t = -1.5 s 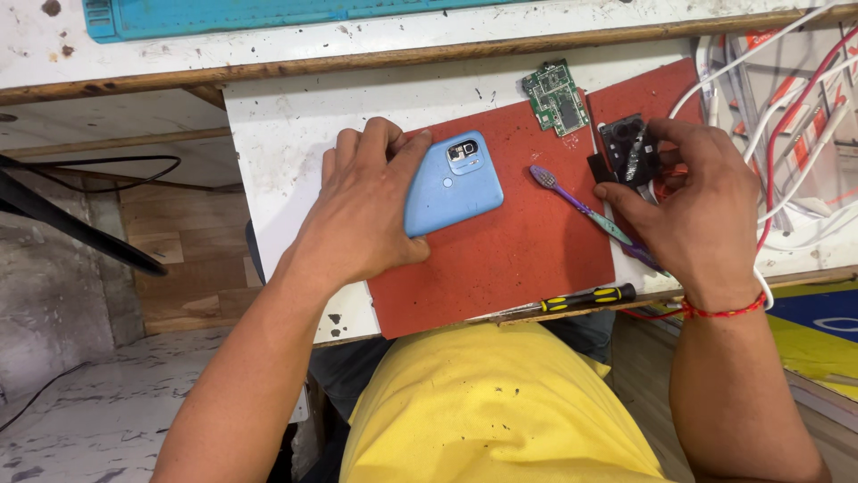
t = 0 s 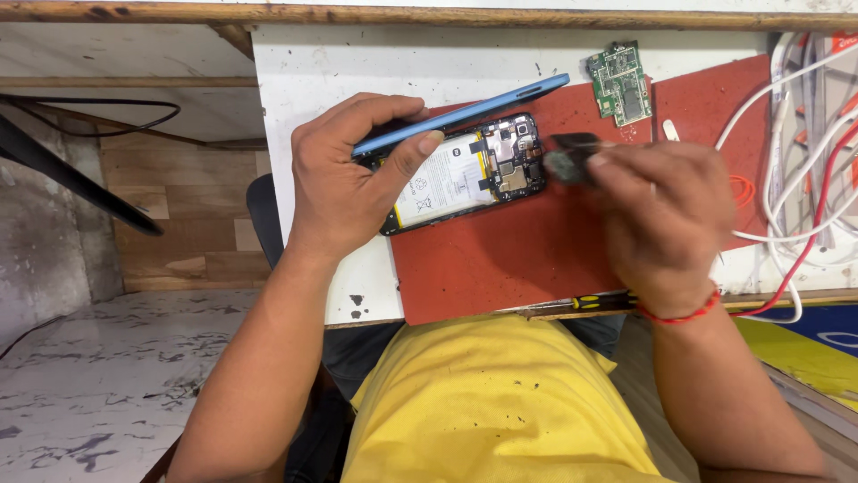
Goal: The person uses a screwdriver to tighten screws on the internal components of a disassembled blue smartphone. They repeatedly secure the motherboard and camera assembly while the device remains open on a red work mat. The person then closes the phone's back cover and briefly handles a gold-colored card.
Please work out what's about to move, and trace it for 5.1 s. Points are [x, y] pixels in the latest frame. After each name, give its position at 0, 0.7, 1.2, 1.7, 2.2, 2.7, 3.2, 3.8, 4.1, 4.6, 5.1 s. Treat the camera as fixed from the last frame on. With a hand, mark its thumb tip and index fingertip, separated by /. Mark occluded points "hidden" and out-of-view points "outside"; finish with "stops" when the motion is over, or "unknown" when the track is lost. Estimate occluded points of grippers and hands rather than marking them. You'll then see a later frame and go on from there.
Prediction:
black motherboard cover: [572, 158] [510, 144] [498, 143] [504, 145] [506, 147] [506, 149] [511, 153] [513, 146] stops
left hand: [437, 136]/[419, 111] [433, 135]/[423, 115] [433, 137]/[424, 120] [434, 139]/[426, 120] [435, 145]/[429, 123] [436, 146]/[429, 126] [444, 159]/[434, 130] [431, 148]/[418, 117] [429, 149]/[420, 121] [414, 129]/[411, 106] [417, 134]/[414, 113]
right hand: [603, 171]/[602, 163] [534, 181]/[528, 185] [523, 181]/[515, 172] [543, 195]/[512, 171] [549, 199]/[514, 174] [554, 198]/[521, 172] [550, 193]/[520, 170] [557, 213]/[512, 176] [540, 237]/[510, 183] [542, 245]/[504, 192] [543, 201]/[522, 176]

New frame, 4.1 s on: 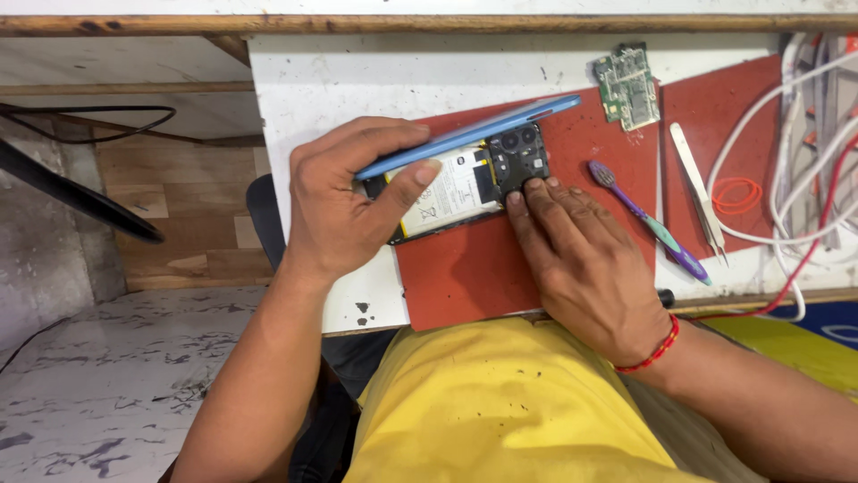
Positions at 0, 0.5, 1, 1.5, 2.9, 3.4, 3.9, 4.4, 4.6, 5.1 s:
blue phone back cover: [469, 136] [472, 121] [478, 126] [479, 128] [451, 78] [443, 74] stops
black motherboard cover: [517, 161] [518, 162] [520, 164] [516, 165] [518, 132] [523, 127] [516, 119] [517, 121] [512, 117] [503, 112]
left hand: [434, 166]/[424, 137] [418, 146]/[415, 123] [421, 152]/[418, 130] [425, 155]/[422, 133] [397, 118]/[352, 67] [490, 202]/[502, 178] [492, 196]/[497, 166] [485, 197]/[498, 165] [482, 195]/[493, 159] [486, 198]/[488, 170]
right hand: [544, 250]/[515, 196] [546, 257]/[509, 205] [547, 214]/[527, 190] [537, 196]/[539, 165] [518, 191]/[527, 171] [562, 175]/[545, 159] [552, 194]/[518, 163] [553, 201]/[515, 164] [533, 159]/[514, 132] [510, 149]/[493, 103]

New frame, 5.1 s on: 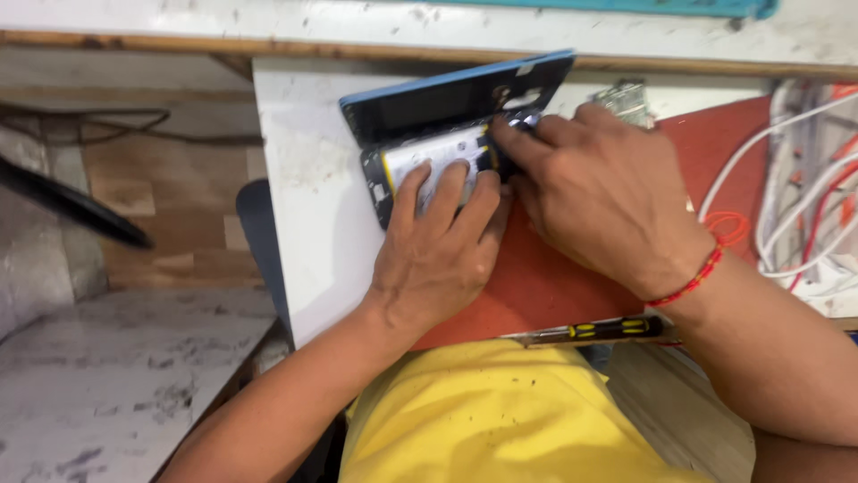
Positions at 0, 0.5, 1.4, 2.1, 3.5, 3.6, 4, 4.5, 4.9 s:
black motherboard cover: [517, 140] [525, 152] [529, 171] stops
yellow and black screwdriver: [598, 329] [598, 329] [598, 329] [598, 329] [598, 352] [598, 353] outside outside [605, 107]
left hand: [496, 225]/[499, 197] [505, 228]/[506, 202] [504, 224]/[509, 201] [498, 226]/[511, 199] [502, 231]/[512, 206] [502, 232]/[511, 206] [505, 244]/[514, 217] [509, 246]/[511, 211] [509, 246]/[511, 208]
right hand: [522, 178]/[508, 131] [535, 195]/[550, 117] [571, 212]/[562, 190] [552, 235]/[541, 198] [610, 370]/[615, 342] [610, 368]/[615, 344] [850, 286]/outside outside [575, 149]/[564, 129]

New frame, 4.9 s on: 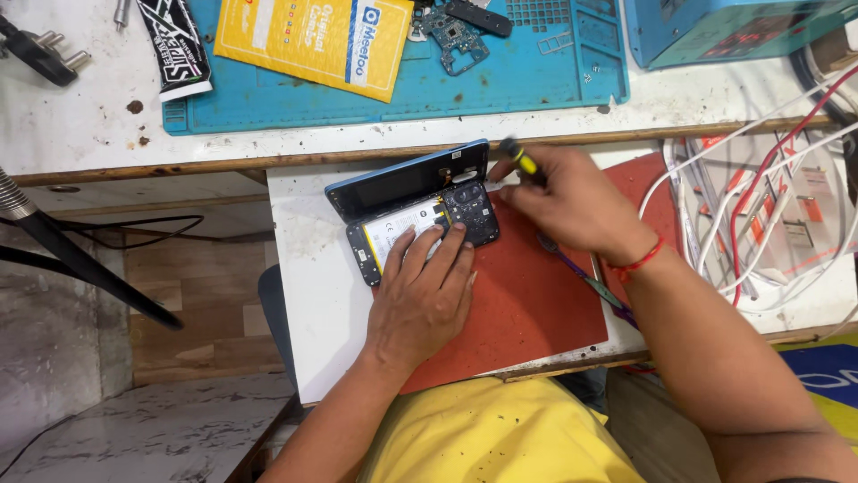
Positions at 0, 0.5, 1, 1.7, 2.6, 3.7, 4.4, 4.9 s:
yellow and black screwdriver: [524, 162] [501, 189] [486, 183] [644, 71] [629, 62] [622, 46] [606, 47] [536, 191]
left hand: [471, 275]/[468, 245] [471, 276]/[467, 247] [470, 277]/[465, 250] [473, 281]/[473, 257] [483, 264]/[477, 227] [475, 301]/[461, 278] [475, 300]/[462, 280] [478, 299]/[466, 259]
right hand: [509, 194]/[501, 182] [499, 210]/[492, 187] [496, 208]/[494, 180] [626, 87]/[631, 81] [612, 81]/[621, 75] [617, 68]/[620, 64] [618, 71]/[632, 62] [542, 201]/[540, 190]

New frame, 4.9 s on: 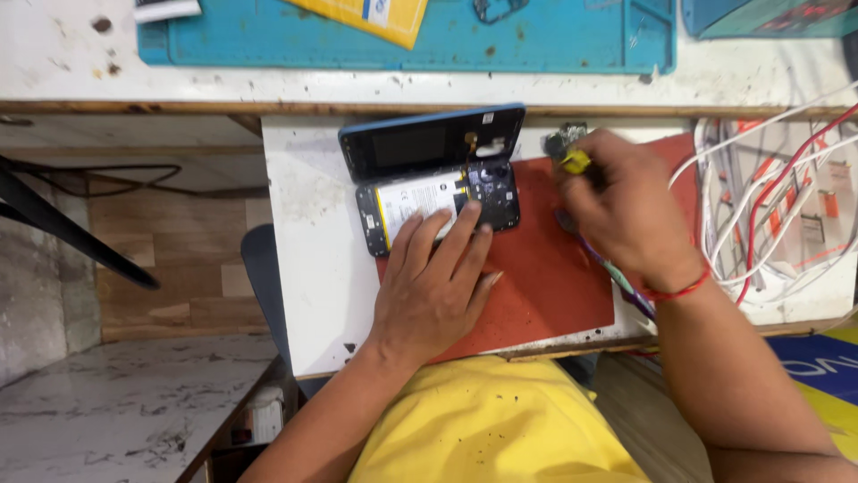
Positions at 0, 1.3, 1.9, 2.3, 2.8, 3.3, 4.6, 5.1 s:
yellow and black screwdriver: [578, 164] [522, 205] [621, 186] [593, 199] [580, 205] [576, 204] [555, 202] [533, 197]
right hand: [572, 175]/[571, 163] [542, 209]/[516, 195] [597, 180]/[628, 131] [564, 204]/[657, 195] [554, 205]/[634, 205] [553, 207]/[627, 206] [520, 199]/[573, 187] [522, 196]/[541, 159]

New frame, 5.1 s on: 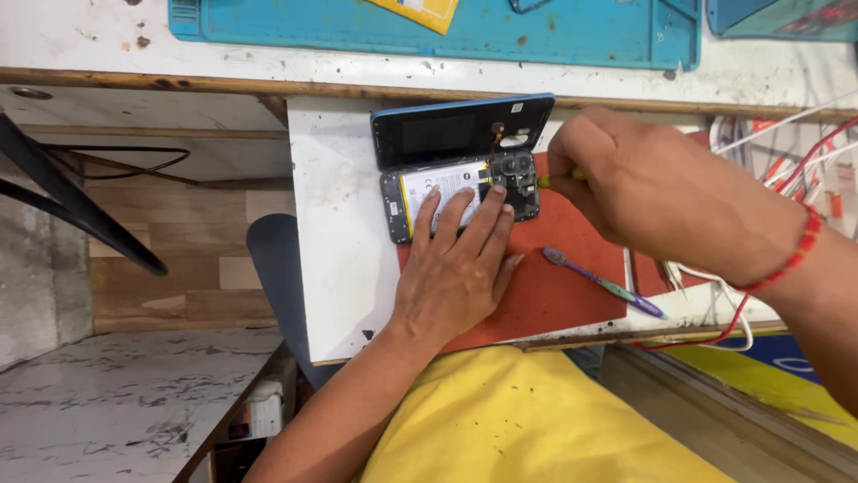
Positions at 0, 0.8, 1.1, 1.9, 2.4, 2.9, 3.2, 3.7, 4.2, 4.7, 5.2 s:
yellow and black screwdriver: [559, 178] [559, 173] [782, 90] hidden hidden hidden hidden hidden [586, 179] [573, 162] [554, 166]
right hand: [549, 178]/[568, 140] [553, 172]/[569, 128] [805, 42]/[795, 48] [670, 20]/[671, 23] [509, 175]/[516, 167] [497, 180]/[502, 171] [501, 185]/[497, 177] [500, 185]/[491, 170] [594, 162]/[636, 124] [559, 174]/[637, 152] [532, 171]/[594, 163]

